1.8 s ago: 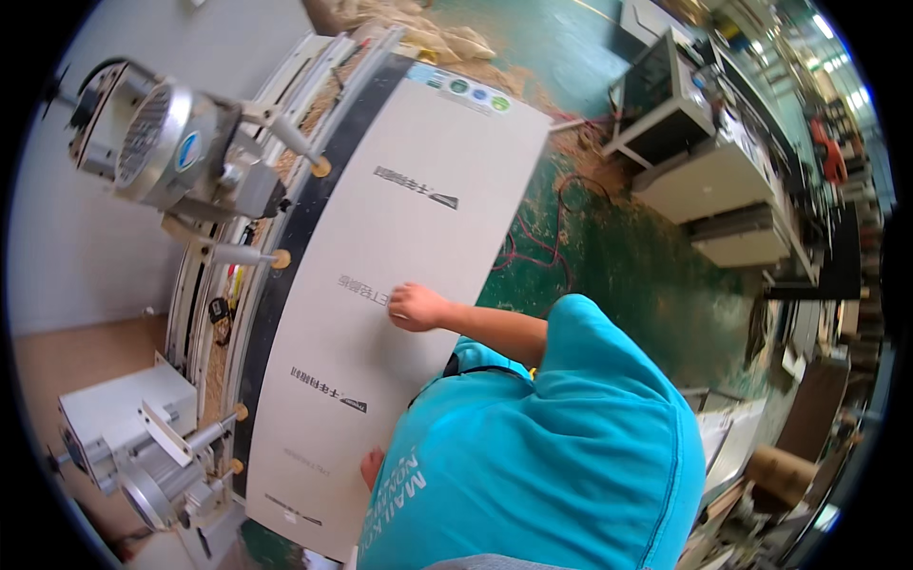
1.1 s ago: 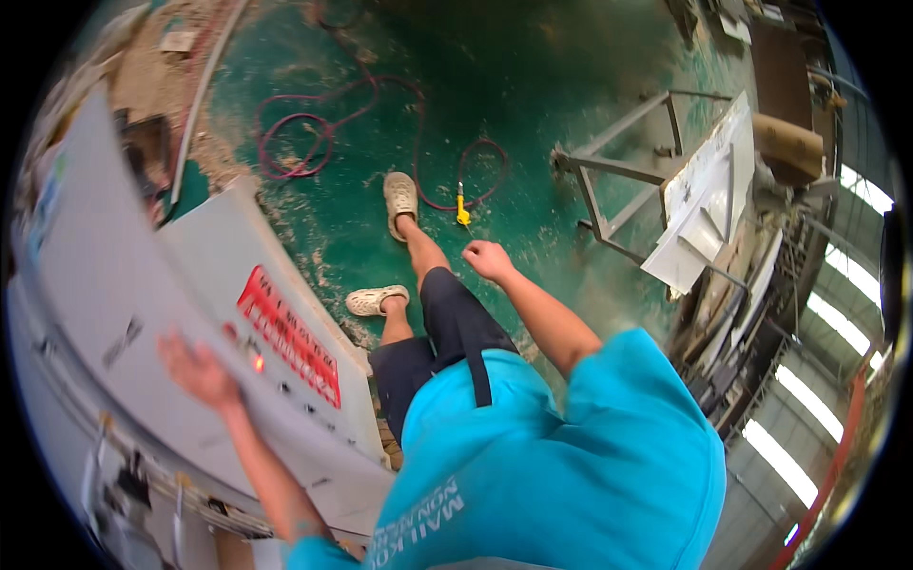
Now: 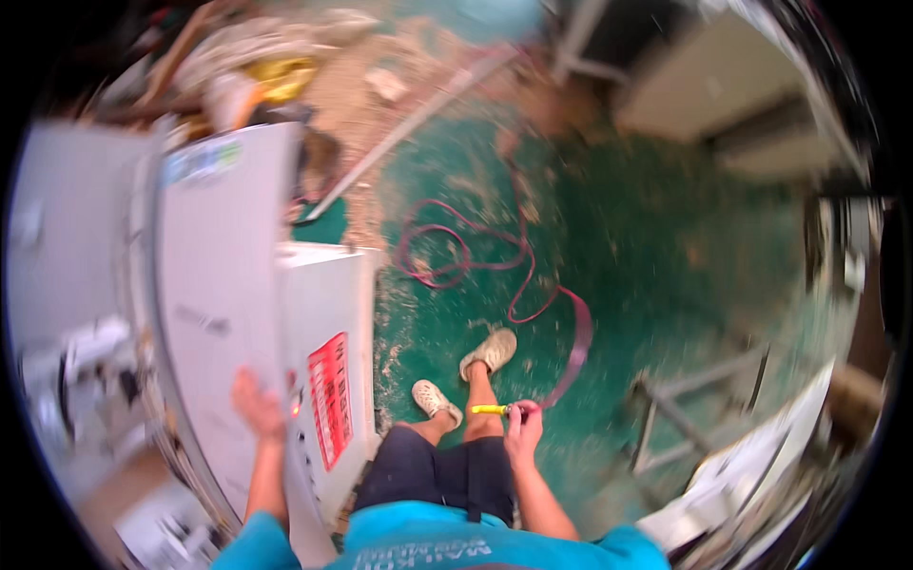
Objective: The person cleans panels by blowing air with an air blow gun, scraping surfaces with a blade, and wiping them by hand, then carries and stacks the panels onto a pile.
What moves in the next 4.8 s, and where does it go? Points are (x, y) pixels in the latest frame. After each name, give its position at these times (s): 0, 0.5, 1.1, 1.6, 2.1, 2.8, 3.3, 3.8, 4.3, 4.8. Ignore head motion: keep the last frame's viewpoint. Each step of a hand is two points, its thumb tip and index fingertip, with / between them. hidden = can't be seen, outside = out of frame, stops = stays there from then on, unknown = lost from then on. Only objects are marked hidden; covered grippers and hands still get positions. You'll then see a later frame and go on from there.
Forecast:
large white panel: (221, 321) (221, 321) (221, 321) (221, 321) (221, 321) (221, 321) (221, 321) (221, 321) (335, 426) (299, 449)
yellow air blow gun with pink hose: (492, 409) (383, 402) (333, 230) (389, 60) (246, 387) (274, 475) (268, 477) (291, 477) (262, 422) (176, 285)
left hand: (273, 390)/(252, 368) (330, 410)/(314, 404) (244, 313)/(231, 300) (323, 409)/(344, 435) (320, 437)/(306, 441) (333, 500)/(341, 500) (355, 515)/(356, 518) (325, 498)/(318, 498) (360, 471)/(360, 462) (367, 476)/(374, 469)
right hand: (517, 404)/(520, 401) (362, 434)/(322, 384) (287, 259)/(315, 222) (367, 73)/(380, 65) (250, 394)/(260, 380) (276, 484)/(279, 482) (271, 481)/(275, 478) (289, 485)/(292, 480) (268, 430)/(273, 426) (184, 288)/(187, 277)

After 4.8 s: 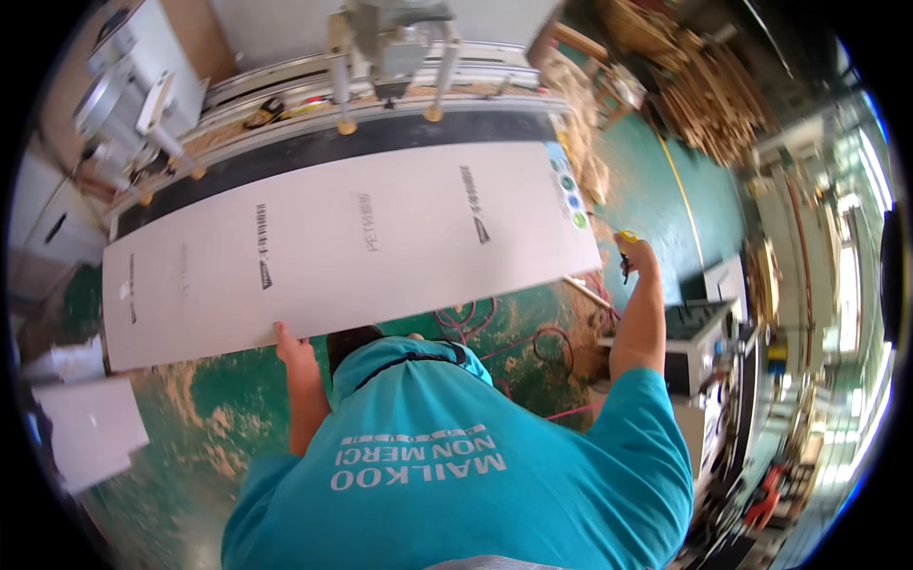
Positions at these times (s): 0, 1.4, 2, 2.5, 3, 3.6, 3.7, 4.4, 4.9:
large white panel: (335, 239) (386, 337) (369, 262) (349, 218) (348, 209) (331, 239) stops
yellow air blow gun with pink hose: (625, 239) (595, 331) (502, 327) (428, 332) (595, 263) (256, 307) (234, 312) (146, 309) (293, 209)
left hand: (280, 318)/(283, 317) (265, 348)/(274, 322) (289, 304)/(293, 295) (255, 303)/(249, 309) (266, 285)/(245, 279) (232, 343)/(218, 336) (231, 341)/(219, 332) (162, 303)/(163, 296) (310, 222)/(308, 224)
right hand: (614, 234)/(621, 255) (582, 301)/(592, 294) (506, 310)/(505, 304) (453, 333)/(441, 321) (606, 283)/(615, 271) (264, 329)/(257, 309) (239, 332)/(230, 310) (101, 146)/(101, 137) (503, 144)/(504, 145)

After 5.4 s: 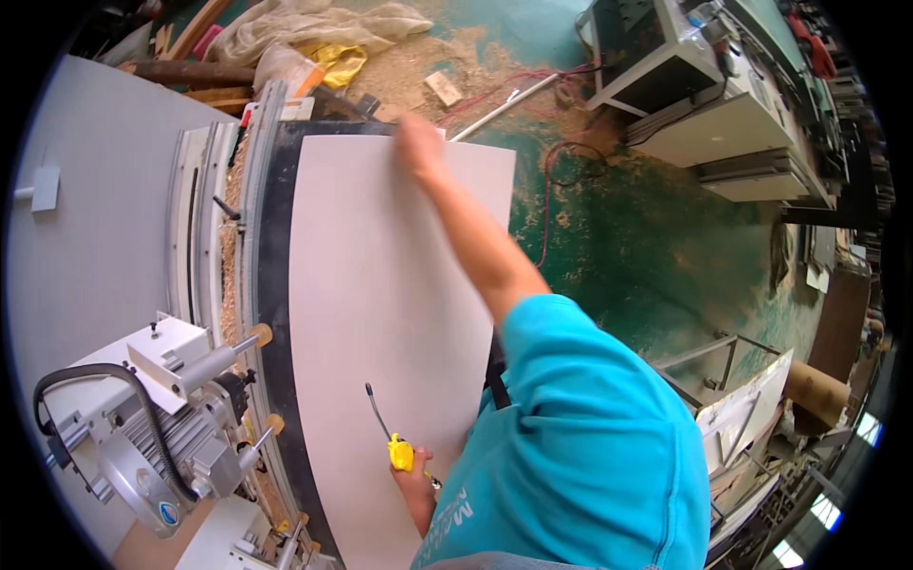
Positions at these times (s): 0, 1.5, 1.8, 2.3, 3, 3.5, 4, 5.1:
yellow air blow gun with pink hose: (401, 453) (540, 543) (539, 556) outside outside (563, 544) (574, 515) (670, 336)
small scraper blade: (401, 125) (354, 487) hidden hidden hidden hidden hidden hidden
left hand: (421, 446)/(417, 447) (538, 540)/(544, 535) (535, 554)/(536, 550) outside outside/(525, 566) (556, 544)/(559, 539) (569, 514)/(572, 508) (671, 321)/(667, 318)
right hand: (409, 128)/(409, 131) (353, 490)/(350, 487) (360, 528)/(357, 525) (359, 547)/(356, 545) (471, 545)/(469, 543) (441, 556)/(442, 554) (466, 513)/(470, 513) (592, 115)/(592, 117)

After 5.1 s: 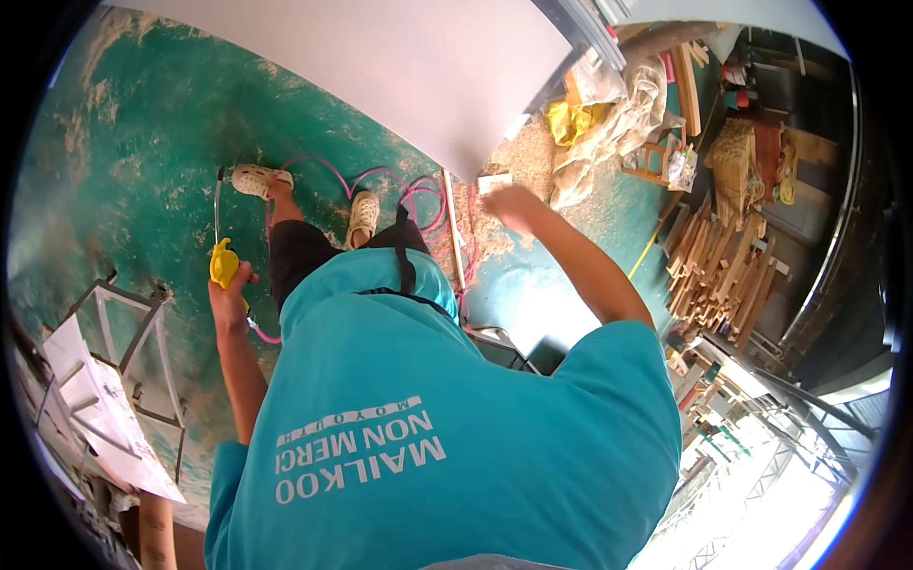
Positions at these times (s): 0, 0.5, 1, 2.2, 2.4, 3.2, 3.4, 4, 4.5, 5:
large white panel: (392, 57) (392, 57) (392, 57) (392, 57) (392, 57) outside outside outside (313, 18) (313, 18)
yellow air blow gun with pink hose: (222, 264) (321, 276) (131, 269) outside (387, 30) (345, 60) (351, 53) (365, 19) outside outside
left hand: (244, 263)/(245, 259) (341, 295)/(328, 299) (159, 271)/(165, 274) outside unknown
right hand: (492, 209)/(488, 209) (463, 228)/(456, 224) (468, 76)/(482, 44) outside (404, 28)/(387, 40) (344, 35)/(357, 51) (353, 38)/(360, 45) (353, 18)/(357, 30) outside outside

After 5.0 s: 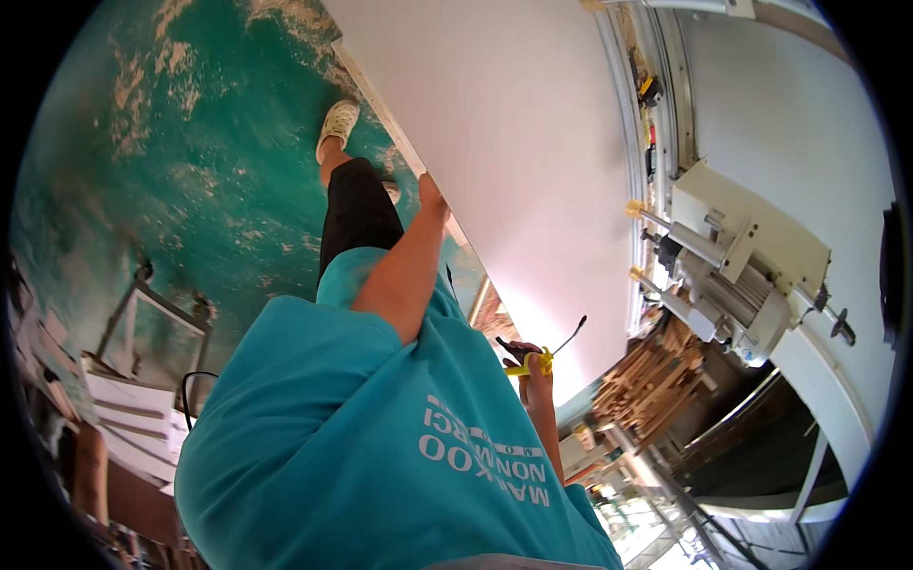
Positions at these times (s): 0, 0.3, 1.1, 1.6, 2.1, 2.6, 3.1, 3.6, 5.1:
large white panel: (528, 178) (528, 178) (528, 178) (528, 178) (528, 178) (528, 178) (528, 178) (528, 178) (455, 114)
yellow air blow gun with pink hose: (539, 363) (482, 390) (462, 335) (489, 278) (541, 389) (548, 169) (556, 179) stops
black and yellow tape measure: (649, 90) (649, 90) (649, 90) (649, 90) (649, 90) (657, 82) (569, 87) (600, 85) (623, 119)
left hand: (441, 159)/(454, 161) (437, 158)/(441, 162) (407, 74)/(404, 90) (387, 48)/(381, 53) (634, 55)/(636, 41) (651, 88)/(665, 71) (566, 87)/(571, 72) unknown
right hand: (531, 352)/(522, 343) (477, 376)/(471, 367) (467, 326)/(464, 318) (493, 265)/(488, 260) (542, 378)/(530, 390) (562, 184)/(573, 176) (573, 91)/(593, 65) (595, 69)/(591, 73) (621, 109)/(622, 112)

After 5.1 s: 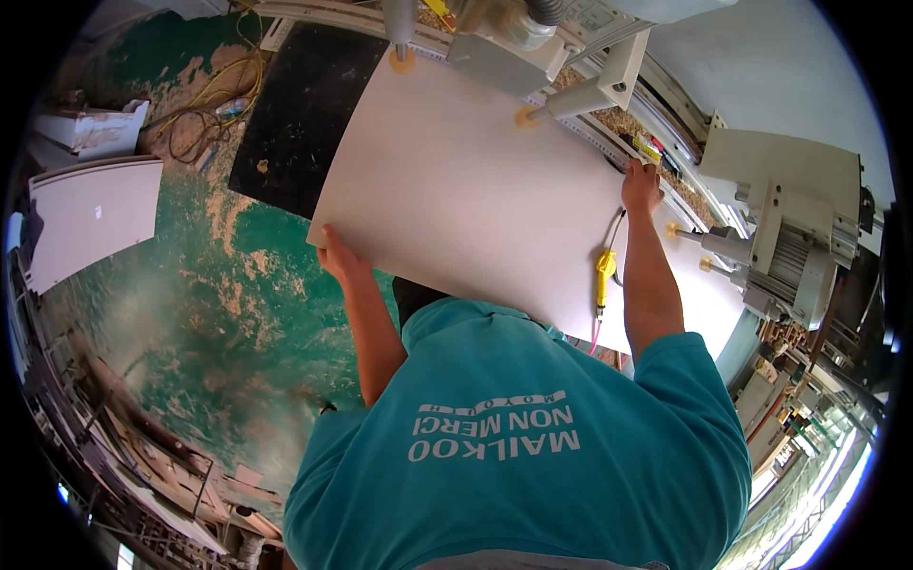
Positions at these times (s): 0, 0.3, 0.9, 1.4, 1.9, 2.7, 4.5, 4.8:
large white panel: (521, 228) (522, 226) (548, 219) stops
yellow air blow gun with pink hose: (605, 266) (605, 266) (605, 266) (602, 255) (646, 426) (612, 406) stops
black and yellow tape measure: (635, 168) (635, 169) (615, 135) (630, 134) stops
left hand: (325, 223)/(327, 221) (324, 223)/(327, 221) (322, 224)/(320, 228) (455, 266)/(485, 240) (514, 298)/(556, 273) (519, 311)/(564, 275) (536, 299)/(572, 281) (538, 301)/(576, 280)
right hand: (628, 165)/(631, 163) (628, 165)/(631, 163) (609, 132)/(621, 126) (585, 271)/(614, 252) (643, 400)/(641, 400) (612, 403)/(610, 391) (609, 405)/(608, 395) (607, 400)/(607, 388)

